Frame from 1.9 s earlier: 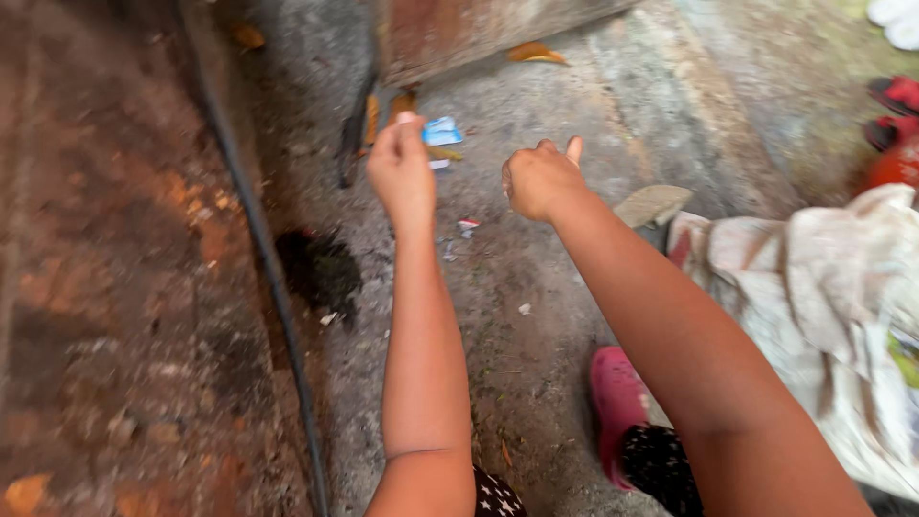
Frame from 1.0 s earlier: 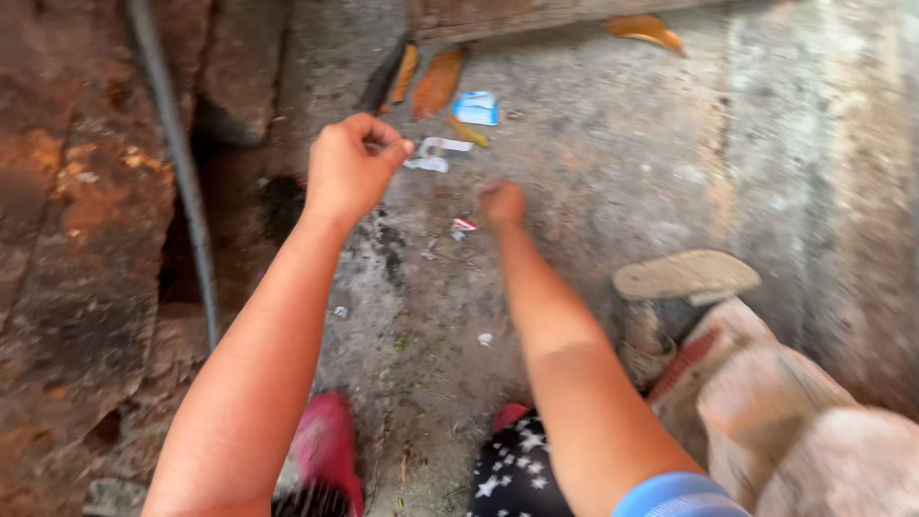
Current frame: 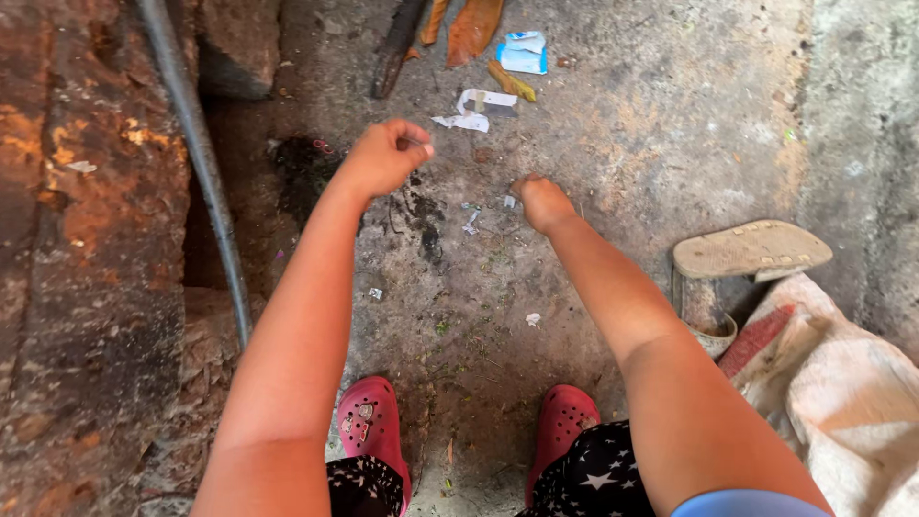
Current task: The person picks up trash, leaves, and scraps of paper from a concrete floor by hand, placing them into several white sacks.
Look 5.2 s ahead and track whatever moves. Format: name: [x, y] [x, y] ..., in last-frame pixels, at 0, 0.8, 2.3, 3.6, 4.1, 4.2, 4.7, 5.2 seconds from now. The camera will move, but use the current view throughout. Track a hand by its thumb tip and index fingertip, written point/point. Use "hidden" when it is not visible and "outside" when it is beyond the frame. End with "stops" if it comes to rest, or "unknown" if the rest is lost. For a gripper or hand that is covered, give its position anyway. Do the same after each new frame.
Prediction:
white woven sack: [833, 388] [833, 388] [833, 388] [778, 444] [776, 137] [776, 103] [741, 112] [759, 131]
small red and white wrapper scraps: [511, 200] [483, 221] outside hidden hidden hidden hidden hidden
left hand: [430, 152]/[424, 144] [469, 146]/[461, 134] outside outside outside outside [777, 44]/outside [839, 93]/[870, 19]
right hand: [534, 206]/[517, 195] [487, 214]/[475, 201] outside outside unknown

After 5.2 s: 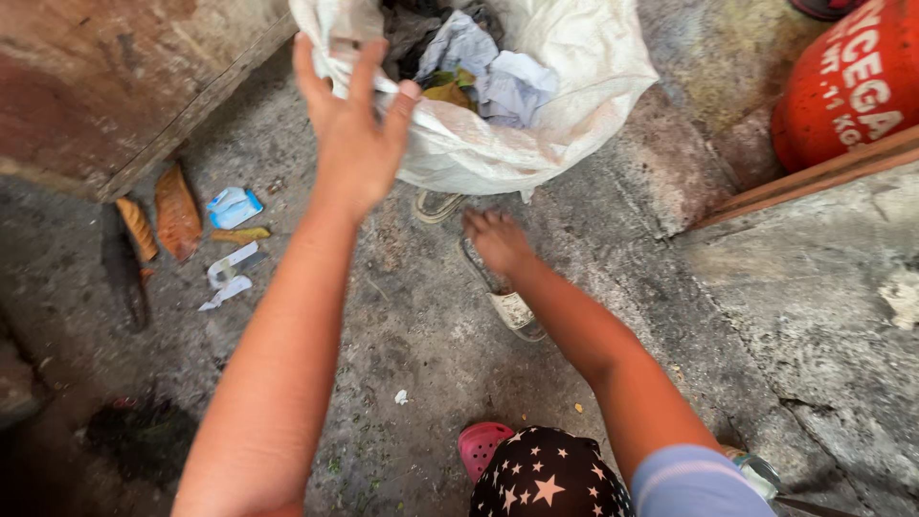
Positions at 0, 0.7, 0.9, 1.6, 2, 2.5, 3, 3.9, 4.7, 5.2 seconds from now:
white woven sack: [481, 93] [507, 68] stops
cream slide sandal: [438, 205] [457, 213] [478, 211] [667, 248] [727, 284] [738, 299] stops
dirty cream slide sandal: [513, 306] [513, 306] [513, 306] [513, 306] [513, 306] [513, 306] [544, 253] [711, 237] stops
left hand: [413, 94]/[376, 39] [440, 159]/[428, 102] [443, 157]/[439, 97] [669, 251]/[719, 198] [719, 279]/[771, 226] [728, 293]/[781, 240] [714, 293]/[757, 231] [699, 285]/[741, 218] [79, 257]/outside outside
right hand: [485, 239]/[467, 217] [493, 209]/[492, 200] [483, 238]/[485, 238] [630, 291]/[633, 288] [707, 329]/[713, 321] [662, 329]/[666, 329] [550, 262]/[559, 250] [722, 260]/[748, 229] [356, 217]/[355, 211] [296, 229]/[300, 215]

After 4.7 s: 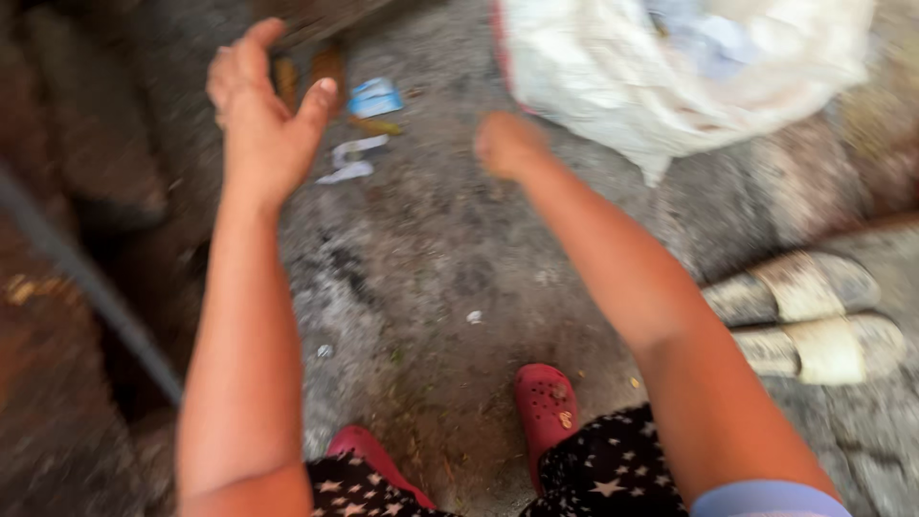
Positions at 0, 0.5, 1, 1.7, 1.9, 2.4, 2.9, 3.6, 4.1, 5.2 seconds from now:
blue and white wrapper: [375, 98] [375, 98] [375, 98] [373, 78] [379, 73] [371, 125] [385, 120] outside outside outside
wood and sheet-metal door: [330, 17] [330, 17] [330, 17] [330, 17] [330, 17] [330, 17] [330, 17] [330, 17] [330, 17] outside
left hand: [328, 95]/[271, 32] [203, 119]/[160, 102] [198, 94]/[148, 76] [195, 65]/[131, 58] [203, 88]/[151, 88] [215, 74]/[155, 67] [291, 31]/[236, 15] outside outside outside
right hand: [490, 152]/[489, 149] [433, 157]/[437, 147] [423, 100]/[418, 98] [394, 91]/[387, 69] [398, 79]/[396, 70] [400, 141]/[380, 113] [411, 133]/[405, 127] outside outside [495, 68]/[490, 37]

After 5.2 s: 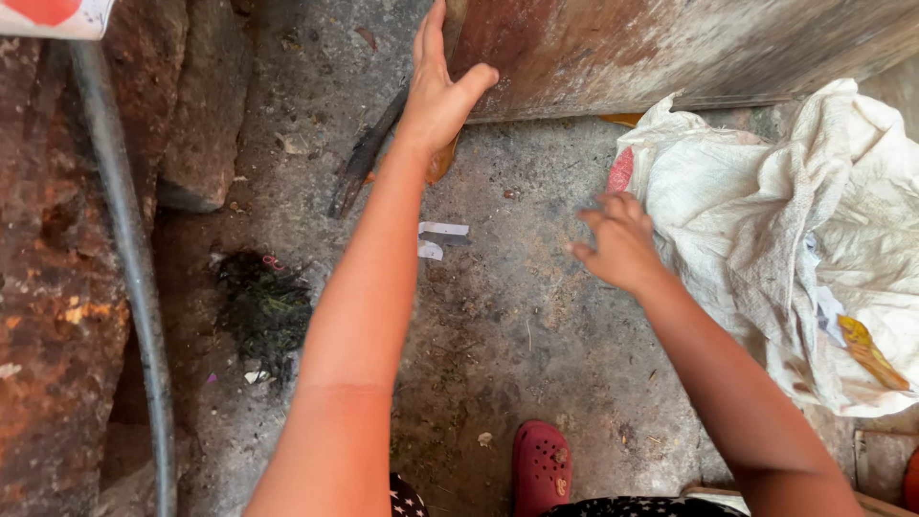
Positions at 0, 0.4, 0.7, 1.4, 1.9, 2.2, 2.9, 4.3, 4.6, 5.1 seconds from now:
wood and sheet-metal door: [661, 55] [670, 54] [659, 60] [708, 311] [741, 346] [740, 341] [719, 297] [591, 160] [572, 151] [647, 221]
orange dry leaves: [442, 161] [442, 161] [442, 161] [442, 161] [442, 161] [442, 161] [442, 161] [429, 182] [426, 187] [420, 223]
left hand: [490, 73]/outside [489, 106]/[470, 53] [521, 113]/[479, 51] [636, 400]/[596, 335] [642, 458]/[614, 387] [599, 398]/[592, 376] [533, 305]/[549, 309] [444, 221]/[428, 208] [443, 230]/[416, 209] [408, 220]/[411, 215]
right hand: [568, 246]/[578, 213] [574, 235]/[588, 198] [575, 269]/[586, 227] [525, 438]/[515, 404] [503, 417]/[499, 385] [482, 399]/[481, 373] [487, 315]/[486, 294] [457, 235]/[474, 197] [455, 200]/[480, 164] [438, 229]/[433, 182]

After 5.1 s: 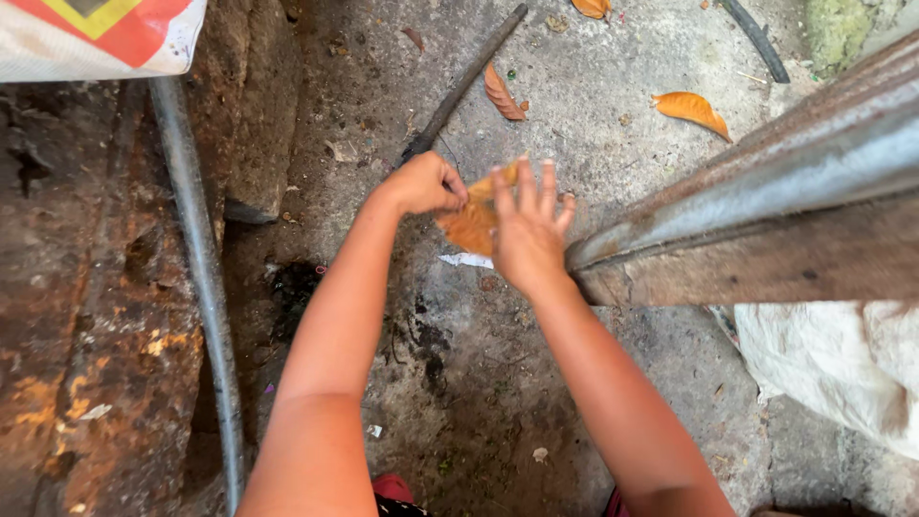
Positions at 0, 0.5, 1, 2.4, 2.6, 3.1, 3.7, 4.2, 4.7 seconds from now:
torn white paper strip: [467, 260] [467, 260] [467, 260] [467, 260] [521, 220] [532, 229] [529, 228] [481, 302] [854, 447]
orange dry leaves: [475, 215] [456, 282] [659, 382] hidden hidden hidden hidden hidden outside
left hand: [458, 205]/[462, 198] [470, 256]/[485, 251] [645, 410]/[701, 353] [528, 185]/[528, 169] [521, 187]/[521, 169] [511, 176]/[512, 160] [515, 196]/[516, 174] [562, 342]/[588, 304] [611, 371]/[671, 301]
right hand: [500, 229]/[500, 167] [471, 282]/[478, 262] [644, 385]/[642, 381] [517, 265]/[518, 233] [527, 251]/[526, 208] [515, 255]/[512, 244] [518, 241]/[519, 223] [501, 318]/[501, 299] [864, 435]/[880, 438]

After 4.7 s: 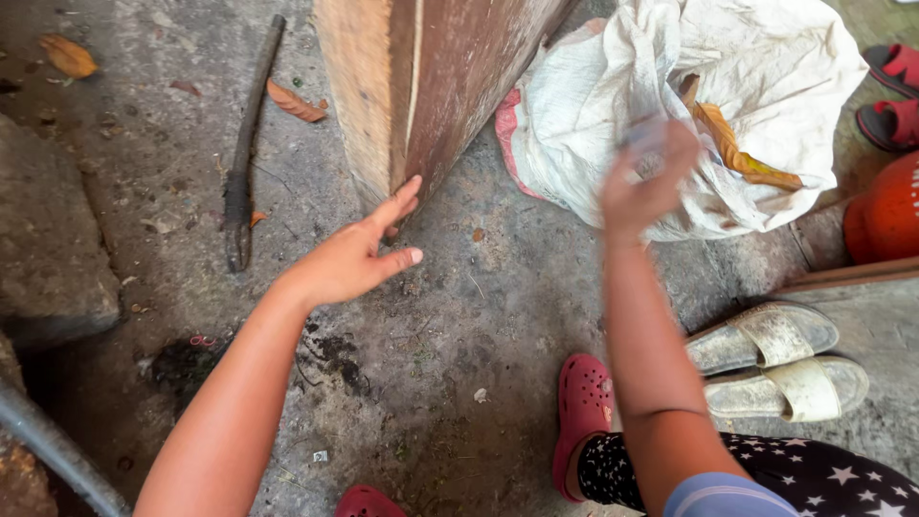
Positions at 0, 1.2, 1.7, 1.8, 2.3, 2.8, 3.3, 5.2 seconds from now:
dark wooden stick: [248, 141] [248, 141] [100, 172] [99, 172] [126, 182] outside hidden hidden
left hand: [420, 259]/[415, 174] [151, 212]/[125, 203] [218, 249]/[186, 244] [216, 250]/[186, 247] [233, 277]/[243, 281] [168, 262]/[152, 297] outside unknown
right hand: [644, 134]/[645, 125] [308, 168]/[295, 136] [257, 215]/[242, 186] [267, 221]/[254, 193] [249, 250]/[268, 225] [229, 335]/[222, 309] outside [28, 132]/[8, 118]

